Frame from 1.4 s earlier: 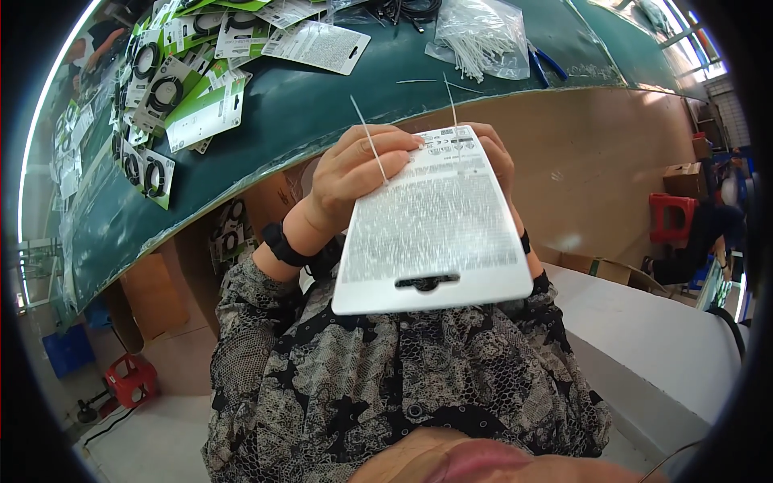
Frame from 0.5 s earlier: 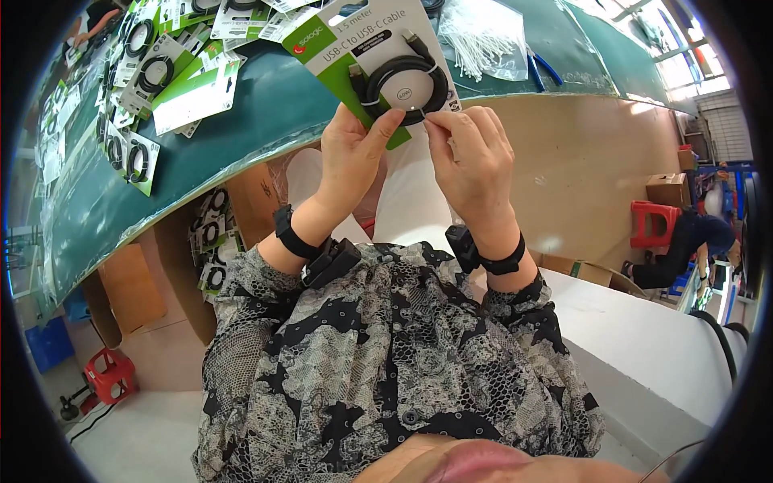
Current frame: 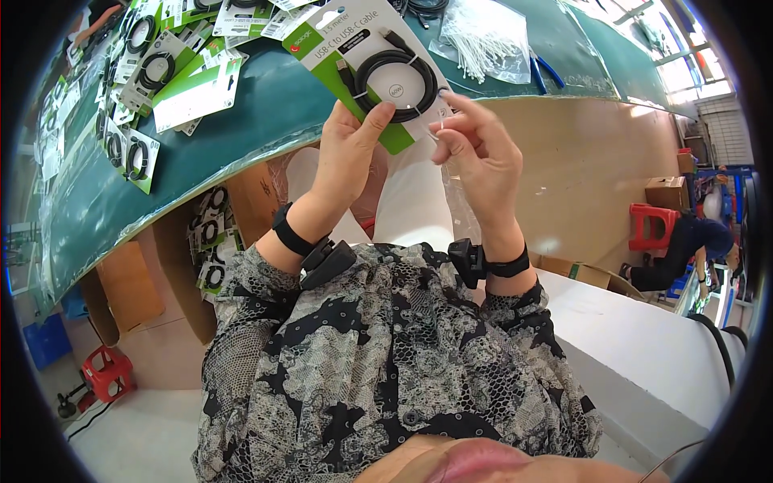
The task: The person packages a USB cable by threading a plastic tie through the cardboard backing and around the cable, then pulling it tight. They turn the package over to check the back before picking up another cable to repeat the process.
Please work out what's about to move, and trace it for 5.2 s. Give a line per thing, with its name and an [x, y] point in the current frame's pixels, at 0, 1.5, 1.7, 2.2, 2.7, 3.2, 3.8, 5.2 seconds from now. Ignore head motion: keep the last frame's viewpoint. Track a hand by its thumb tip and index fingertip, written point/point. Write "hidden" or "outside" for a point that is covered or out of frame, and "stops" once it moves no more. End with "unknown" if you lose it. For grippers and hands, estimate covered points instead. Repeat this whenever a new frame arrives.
green-white card with tied black cable: [372, 70] [390, 67] [394, 69] [439, 124] [472, 193] [368, 68] [371, 60] [401, 91]
white plastic zip tie: [438, 130] [417, 113] [415, 114] [419, 117] [423, 119] [427, 122] [419, 117] [429, 160]
left hand: [388, 105]/[383, 89] [402, 124]/[387, 103] [402, 126]/[388, 105] [405, 136]/[394, 115] [418, 166]/[412, 141] [391, 115]/[380, 88] [396, 121]/[383, 98] [393, 125]/[399, 99]
right hand: [437, 130]/[439, 119] [430, 126]/[430, 120] [430, 125]/[429, 120] [426, 135]/[431, 113] [446, 186]/[455, 155] [445, 130]/[446, 124] [432, 128]/[433, 121] [433, 128]/[440, 94]

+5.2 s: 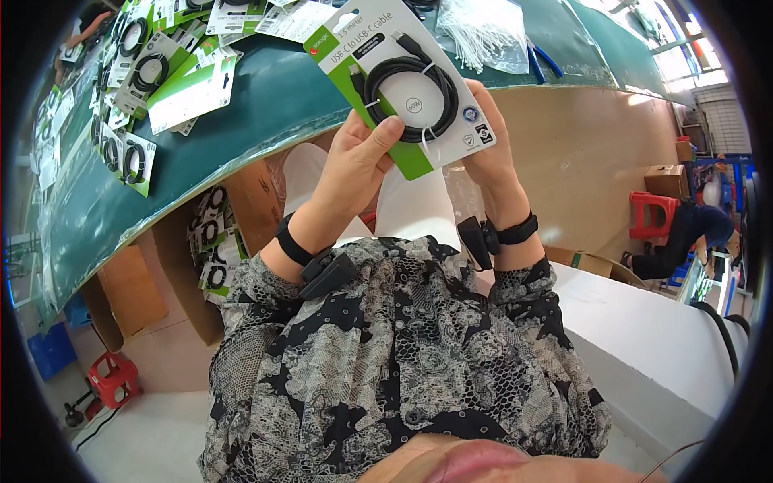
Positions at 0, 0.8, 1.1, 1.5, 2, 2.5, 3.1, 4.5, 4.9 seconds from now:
green-white card with tied black cable: [401, 82] [395, 81] [395, 81] [392, 84] [397, 89] [379, 83] [203, 184] hidden hidden
white plastic zip tie: [431, 151] [433, 146] [434, 146] [426, 138] [426, 136] [408, 140] [248, 186] hidden hidden
left hand: [394, 117]/[399, 91] [401, 124]/[401, 100] [396, 122]/[396, 98] [392, 126]/[394, 101] [393, 124]/[400, 107] [372, 125]/[371, 96] [206, 187]/[224, 177] [360, 58]/[360, 59] [405, 8]/[404, 2]
right hand: [435, 119]/[440, 85] [436, 112]/[453, 87] [425, 116]/[445, 91] [423, 112]/[437, 89] [419, 131]/[420, 103] [424, 109]/[422, 96] [364, 93]/[363, 91] [344, 97]/[347, 95] [354, 78]/[357, 64]

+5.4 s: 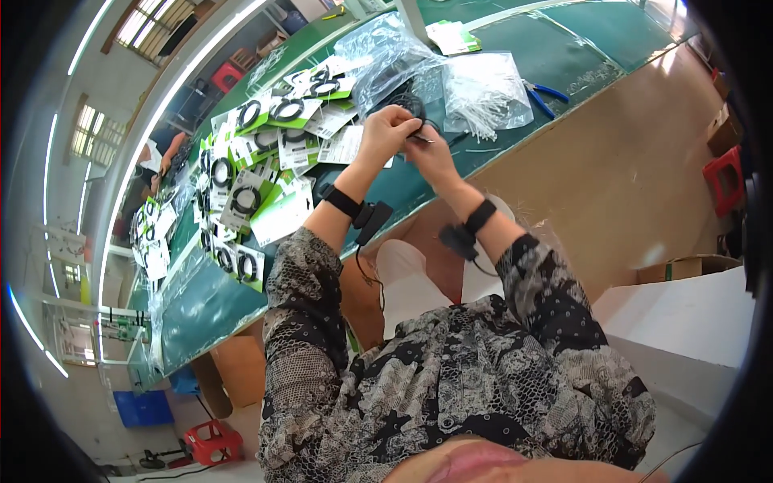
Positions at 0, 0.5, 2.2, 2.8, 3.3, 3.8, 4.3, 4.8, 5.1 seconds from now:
coiled black USB cable: [407, 114] [386, 128] [408, 157] [390, 197] [375, 215] [368, 209] [369, 198] [376, 214] [376, 215]
green-white cardboard backing card: [281, 209] [281, 209] [288, 199] [284, 213] [362, 205] [360, 210] [367, 205] [379, 218] [378, 219]
left hand: [408, 115]/[406, 115] [370, 139]/[389, 138] [280, 233]/[269, 236] [284, 221]/[299, 225] [359, 222]/[362, 212] [356, 228]/[364, 218] [367, 224]/[375, 215] [375, 226]/[379, 219] [375, 227]/[378, 220]
right hand: [410, 136]/[412, 120] [409, 135]/[392, 134] [440, 156]/[417, 152] [414, 190]/[395, 185] [394, 196]/[381, 187] [391, 195]/[382, 196] [387, 206]/[389, 216] [400, 218]/[388, 225] [406, 220]/[391, 225]

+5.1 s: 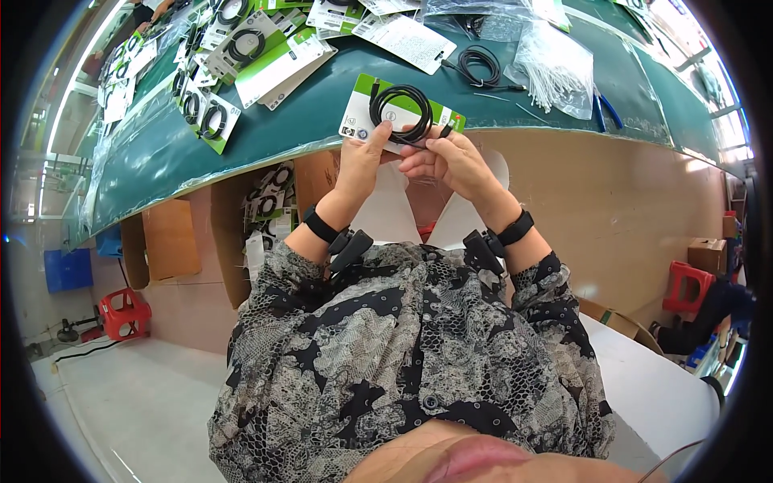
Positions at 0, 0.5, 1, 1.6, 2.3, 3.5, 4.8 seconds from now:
coiled black USB cable: [401, 114] [402, 116] [418, 115] [427, 142] [410, 123] [417, 128] [450, 75]
green-white cardboard backing card: [401, 118] [405, 123] [431, 126] [439, 156] [417, 135] [432, 145] [478, 90]
left hand: [389, 125]/[394, 119] [390, 132]/[396, 116] [404, 144]/[411, 132] [411, 161]/[411, 155] [395, 142]/[397, 134] [412, 142]/[414, 135] [440, 87]/[444, 96]
right hand: [430, 134]/[408, 131] [446, 136]/[433, 121] [424, 152]/[416, 137] [436, 109]/[432, 102] [426, 151]/[425, 130] [536, 83]/[542, 85] [487, 141]/[490, 137]

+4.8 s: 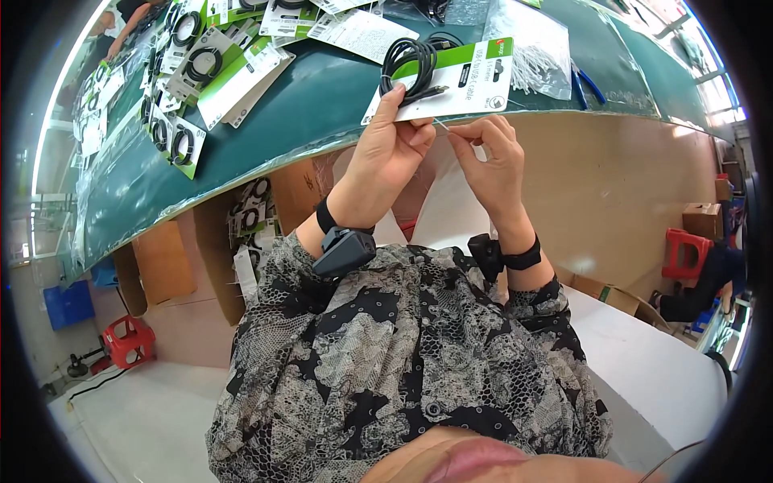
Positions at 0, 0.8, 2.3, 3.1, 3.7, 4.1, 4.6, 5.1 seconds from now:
coiled black USB cable: [408, 70] [377, 101] [432, 80] [450, 108] [569, 184] [574, 209] [526, 186] [545, 249]
green-white cardboard backing card: [441, 82] [394, 56] [441, 96] [442, 104] [490, 190] [497, 190] [484, 151] [496, 199]
white plastic zip tie: [442, 126] [410, 113] [434, 152] [443, 130] hidden hidden hidden hidden
left hand: [399, 84]/[405, 93] [377, 81]/[388, 83] [419, 107]/[415, 89] [427, 127]/[420, 103] [451, 190]/[464, 166] [448, 184]/[466, 176] [459, 171]/[458, 129] [460, 193]/[472, 177]
right hand: [456, 135]/[459, 131] [444, 135]/[443, 132] [454, 142]/[451, 120] [455, 144]/[458, 142] [446, 189]/[445, 163] [441, 207]/[444, 158] [433, 182]/[444, 142] [402, 175]/[401, 132]

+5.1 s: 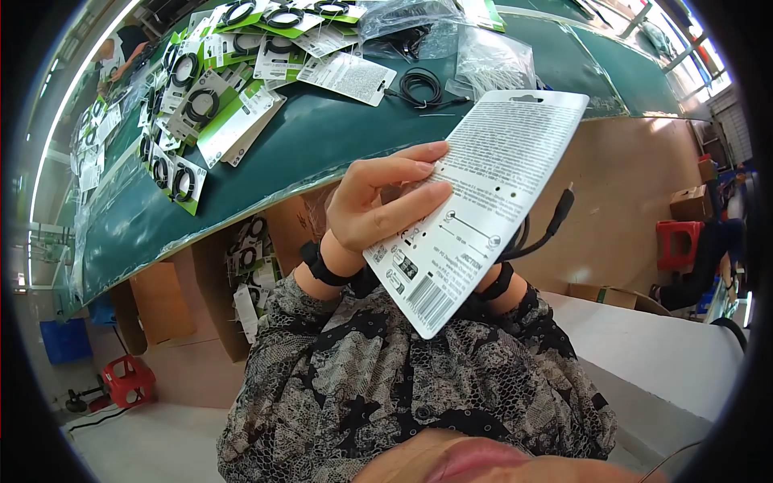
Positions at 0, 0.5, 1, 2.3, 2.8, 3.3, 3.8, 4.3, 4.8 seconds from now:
coiled black USB cable: [522, 239] [521, 245] [530, 266] [545, 269] [540, 270] [531, 275] [401, 109] stops
green-white cardboard backing card: [473, 203] [473, 208] [473, 220] [477, 224] [475, 219] [473, 216] [397, 99] [409, 101] [404, 104]
white plastic zip tie: hidden hidden hidden hidden hidden hidden [424, 174] [423, 127] [416, 127]
left hand: [443, 204]/[450, 185] [441, 210]/[441, 194] [441, 215]/[448, 201] [446, 232]/[459, 212] [445, 222]/[455, 206] [449, 217]/[455, 197] [385, 121]/[378, 107] [398, 123]/[391, 109] [395, 128]/[386, 113]
right hand: [392, 200]/[388, 161] [395, 197]/[375, 176] [420, 187]/[383, 171] [432, 178]/[405, 163] [434, 179]/[413, 158] [441, 186]/[426, 161] [434, 188]/[426, 173] [430, 130]/[434, 124] [428, 129]/[429, 119]

